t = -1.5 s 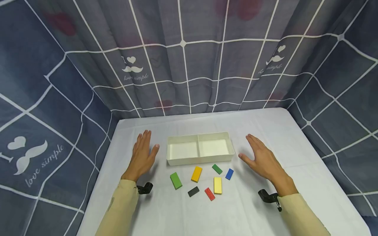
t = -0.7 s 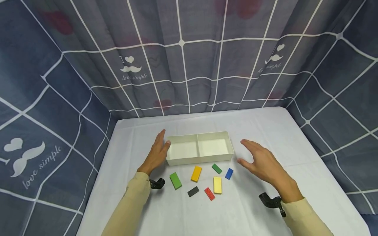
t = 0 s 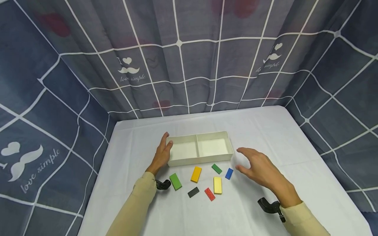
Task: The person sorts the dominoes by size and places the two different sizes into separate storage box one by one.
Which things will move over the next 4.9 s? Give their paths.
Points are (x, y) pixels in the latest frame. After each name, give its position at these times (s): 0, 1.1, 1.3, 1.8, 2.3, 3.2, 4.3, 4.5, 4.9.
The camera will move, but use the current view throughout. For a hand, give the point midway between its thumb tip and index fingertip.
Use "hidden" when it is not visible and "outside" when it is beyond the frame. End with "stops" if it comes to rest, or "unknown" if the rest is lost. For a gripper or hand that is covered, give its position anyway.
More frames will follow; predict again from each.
small blue domino: (229, 174) (229, 174) (229, 174) (229, 173) (229, 173) (228, 167) (222, 146) (217, 145) (211, 145)
right hand: (238, 160) (230, 172) (230, 173) (229, 176) (229, 176) (229, 169) (222, 147) (217, 146) (209, 146)

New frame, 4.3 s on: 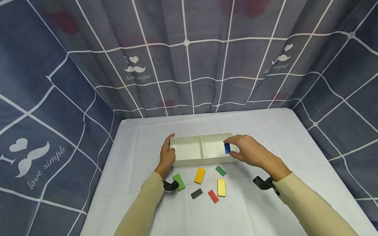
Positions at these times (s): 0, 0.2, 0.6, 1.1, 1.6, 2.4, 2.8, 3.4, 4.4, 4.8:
small blue domino: (227, 148) (223, 147) (216, 146) (209, 147) (205, 148) stops
right hand: (227, 149) (222, 148) (215, 148) (207, 149) (207, 152) (206, 154) (204, 153) (211, 148) (224, 171) (224, 174)

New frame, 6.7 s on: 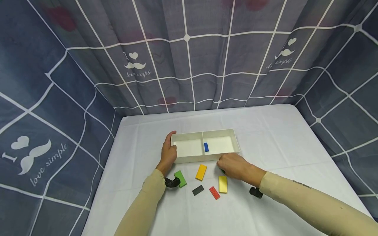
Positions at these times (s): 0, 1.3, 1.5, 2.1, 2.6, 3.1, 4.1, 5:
small dark green domino: (223, 170) (221, 158) (220, 150) (217, 138) (215, 141) (213, 143) (210, 145) (210, 146)
right hand: (223, 169) (224, 163) (222, 156) (219, 144) (217, 146) (213, 147) (209, 149) (209, 145)

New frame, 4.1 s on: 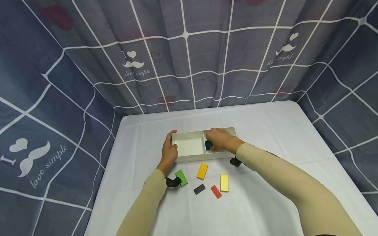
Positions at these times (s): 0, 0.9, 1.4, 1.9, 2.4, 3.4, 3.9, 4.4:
right hand: (210, 148) (209, 144) (211, 144) (210, 145) (209, 148) (212, 177) (217, 188) (215, 192)

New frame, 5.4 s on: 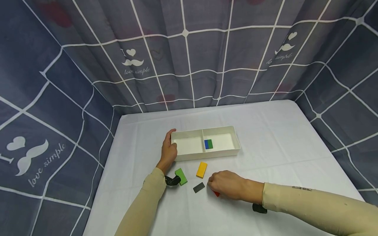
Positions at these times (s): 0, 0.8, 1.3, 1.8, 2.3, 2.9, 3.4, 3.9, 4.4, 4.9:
small red domino: (216, 193) (217, 193) (217, 193) (217, 189) (217, 183) (218, 172) (220, 157) (222, 147) (223, 143) (222, 142)
right hand: (219, 194) (218, 191) (219, 191) (219, 187) (219, 181) (221, 172) (223, 159) (225, 151) (224, 147) (223, 146)

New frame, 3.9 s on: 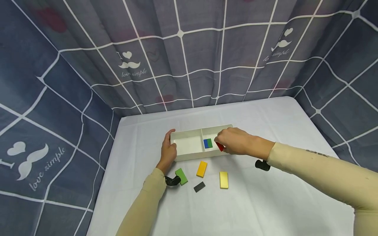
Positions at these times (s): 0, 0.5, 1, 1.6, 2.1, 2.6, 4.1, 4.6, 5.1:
small red domino: (220, 146) (221, 142) (221, 141) (218, 142) (216, 142) stops
right hand: (223, 149) (222, 146) (222, 145) (218, 145) (216, 145) stops

